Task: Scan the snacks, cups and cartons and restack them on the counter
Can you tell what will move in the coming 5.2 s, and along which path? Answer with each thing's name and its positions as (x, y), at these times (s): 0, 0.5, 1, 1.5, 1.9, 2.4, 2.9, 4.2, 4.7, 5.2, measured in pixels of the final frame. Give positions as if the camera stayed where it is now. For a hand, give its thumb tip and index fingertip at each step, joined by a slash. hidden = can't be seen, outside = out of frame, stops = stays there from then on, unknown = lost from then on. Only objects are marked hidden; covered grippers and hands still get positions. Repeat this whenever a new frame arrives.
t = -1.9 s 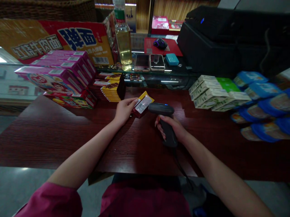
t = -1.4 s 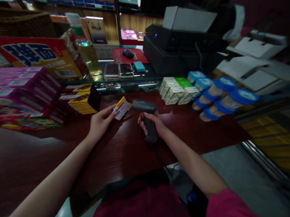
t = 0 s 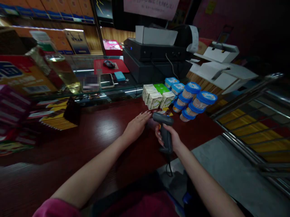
dark gray barcode scanner: (165, 130) (112, 120) (112, 121) (107, 131) (109, 132) (145, 126) (181, 127) (110, 121) (112, 122) (109, 126)
yellow and maroon snack packet: (47, 116) (47, 116) (51, 116) (93, 124) (92, 126) (124, 119) (164, 113) (161, 113) stops
yellow and maroon snack packet: hidden hidden hidden (53, 115) (53, 115) (53, 115) (53, 115) (61, 116) (88, 111) (96, 118)
left hand: (144, 122)/(152, 115) (52, 125)/(49, 107) (49, 124)/(55, 113) (88, 123)/(90, 117) (88, 123)/(91, 117) (117, 127)/(120, 117) (160, 118)/(167, 115) (59, 126)/(63, 113) (79, 111)/(81, 108) (92, 113)/(95, 110)
right hand: (162, 124)/(157, 130) (108, 114)/(108, 121) (108, 116)/(106, 121) (102, 126)/(104, 136) (102, 126)/(103, 136) (146, 118)/(137, 125) (185, 120)/(173, 124) (107, 113)/(103, 122) (108, 115)/(107, 124) (103, 121)/(106, 131)

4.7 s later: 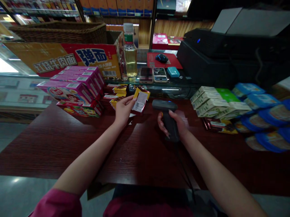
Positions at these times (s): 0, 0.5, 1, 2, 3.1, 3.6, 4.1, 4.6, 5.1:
dark gray barcode scanner: (168, 118) (162, 121) (189, 131) (266, 164) (162, 119) (164, 125) (159, 127) (171, 129) (258, 161)
yellow and maroon snack packet: (140, 100) (145, 108) (151, 106) (224, 122) (220, 124) stops
yellow and maroon snack packet: (113, 98) (113, 98) (113, 98) (113, 98) (118, 98) (139, 108) (140, 110) (143, 115) (214, 123)
left hand: (137, 99)/(136, 96) (144, 103)/(145, 101) (153, 111)/(154, 105) (226, 132)/(232, 129) (118, 107)/(122, 97) (136, 104)/(136, 101) (138, 106)/(139, 104) (146, 116)/(144, 105) (202, 127)/(215, 127)
right hand: (168, 111)/(160, 119) (159, 115)/(156, 124) (190, 124)/(178, 128) (274, 156)/(253, 153) (162, 109)/(154, 117) (162, 117)/(155, 124) (154, 119)/(151, 128) (172, 121)/(162, 127) (266, 155)/(240, 151)

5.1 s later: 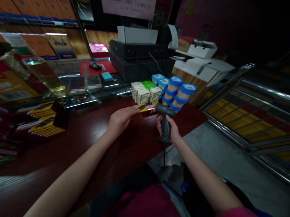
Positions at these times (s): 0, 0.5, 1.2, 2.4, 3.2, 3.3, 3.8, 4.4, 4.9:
dark gray barcode scanner: (165, 121) (175, 119) (166, 119) (96, 130) (99, 130) (106, 129) (164, 123) (173, 122) (151, 122)
yellow and maroon snack packet: (140, 108) (156, 106) (151, 106) (151, 106) (151, 106) (151, 106) hidden hidden hidden
yellow and maroon snack packet: (35, 125) (35, 125) (35, 125) (73, 126) (80, 126) (83, 126) (150, 105) (154, 104) (156, 104)
left hand: (132, 115)/(139, 111) (152, 111)/(159, 108) (140, 112)/(144, 102) (60, 125)/(63, 122) (75, 128)/(75, 121) (79, 129)/(77, 120) (140, 112)/(146, 107) (153, 110)/(156, 105) (128, 115)/(130, 106)
right hand: (166, 116)/(159, 120) (176, 113)/(167, 117) (166, 113)/(159, 118) (89, 127)/(89, 135) (91, 125)/(92, 135) (100, 122)/(100, 132) (164, 117)/(159, 121) (175, 115)/(168, 119) (149, 116)/(145, 122)

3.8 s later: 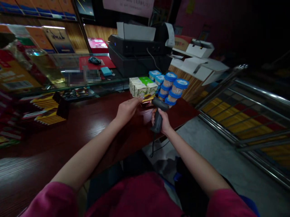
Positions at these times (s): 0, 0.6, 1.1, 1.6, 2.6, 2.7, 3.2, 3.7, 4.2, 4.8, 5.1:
dark gray barcode scanner: (158, 114) (167, 113) (146, 113) (95, 114) (101, 115) (101, 115) (118, 113) (166, 113) (166, 112) (123, 112) (97, 110)
yellow and maroon snack packet: (146, 98) (151, 99) (152, 99) (152, 99) (152, 99) (152, 99) (152, 99) hidden hidden hidden hidden
yellow and maroon snack packet: (42, 116) (42, 116) (42, 116) (41, 115) (89, 108) (88, 109) (90, 102) (152, 96) (152, 97) (149, 98) (149, 98)
left hand: (137, 104)/(142, 100) (149, 104)/(152, 100) (126, 107)/(128, 99) (38, 126)/(39, 113) (79, 107)/(83, 107) (79, 107)/(83, 107) (85, 107)/(87, 102) (145, 100)/(150, 97) (149, 102)/(153, 98) (90, 111)/(90, 102) (58, 121)/(49, 110)
right hand: (158, 108)/(153, 113) (168, 107)/(162, 111) (145, 107)/(141, 113) (90, 108)/(90, 116) (94, 109)/(96, 118) (94, 109)/(96, 118) (115, 108)/(113, 115) (167, 107)/(160, 111) (167, 107)/(160, 110) (120, 107)/(118, 114) (92, 104)/(93, 113)

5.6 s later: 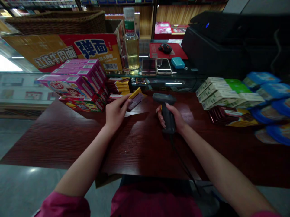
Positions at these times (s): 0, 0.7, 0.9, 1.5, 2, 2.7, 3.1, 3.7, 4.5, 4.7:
dark gray barcode scanner: (167, 112) (161, 120) (168, 121) (274, 153) (289, 158) (190, 117) (176, 111) (170, 117) (234, 133) (263, 151)
yellow and maroon snack packet: (135, 99) (138, 105) (140, 104) (238, 110) (237, 110) (234, 111) (234, 111) (234, 111) (234, 111) hidden
yellow and maroon snack packet: hidden hidden hidden (117, 96) (117, 96) (117, 96) (127, 99) (152, 100) (183, 95) (234, 107)
left hand: (130, 101)/(131, 95) (135, 102)/(135, 100) (136, 102)/(135, 99) (227, 116)/(242, 113) (238, 120)/(248, 117) (140, 105)/(143, 99) (127, 105)/(128, 99) (148, 97)/(148, 98) (183, 100)/(183, 95) (227, 111)/(231, 106)
right hand: (164, 104)/(157, 111) (155, 112)/(153, 122) (164, 112)/(157, 121) (289, 148)/(255, 143) outside/(271, 147) (191, 107)/(180, 115) (176, 102)/(167, 110) (166, 110)/(162, 118) (237, 126)/(216, 127) (273, 144)/(245, 141)

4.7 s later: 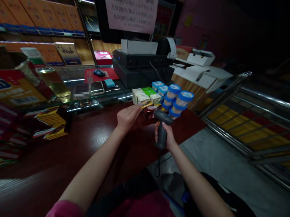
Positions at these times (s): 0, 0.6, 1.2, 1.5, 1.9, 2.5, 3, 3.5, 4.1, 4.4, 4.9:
dark gray barcode scanner: (162, 127) (172, 127) (119, 128) (94, 130) (96, 134) (96, 137) (138, 129) (170, 127) (162, 129) (116, 132) (94, 133)
yellow and maroon snack packet: (145, 106) (155, 105) (153, 106) (153, 106) (153, 106) (153, 106) (153, 106) hidden hidden hidden hidden
yellow and maroon snack packet: (49, 132) (49, 132) (52, 132) (54, 132) (76, 126) (78, 131) (111, 110) (156, 106) (152, 107) stops
yellow and maroon snack packet: hidden hidden hidden hidden (51, 133) (51, 133) (51, 133) (51, 133) (51, 133) (51, 133) (67, 131)
left hand: (140, 111)/(142, 106) (154, 112)/(159, 106) (71, 131)/(71, 119) (49, 141)/(53, 130) (64, 130)/(71, 130) (70, 131)/(76, 133) (106, 115)/(107, 111) (154, 112)/(158, 107) (136, 120)/(142, 109) (76, 132)/(78, 121) (59, 138)/(64, 132)
right hand: (162, 122)/(156, 125) (172, 121)/(165, 125) (114, 122)/(113, 131) (88, 125)/(90, 132) (89, 129)/(91, 137) (87, 132)/(90, 141) (136, 125)/(132, 129) (173, 120)/(165, 124) (163, 123)/(155, 126) (112, 127)/(110, 134) (86, 128)/(88, 135)

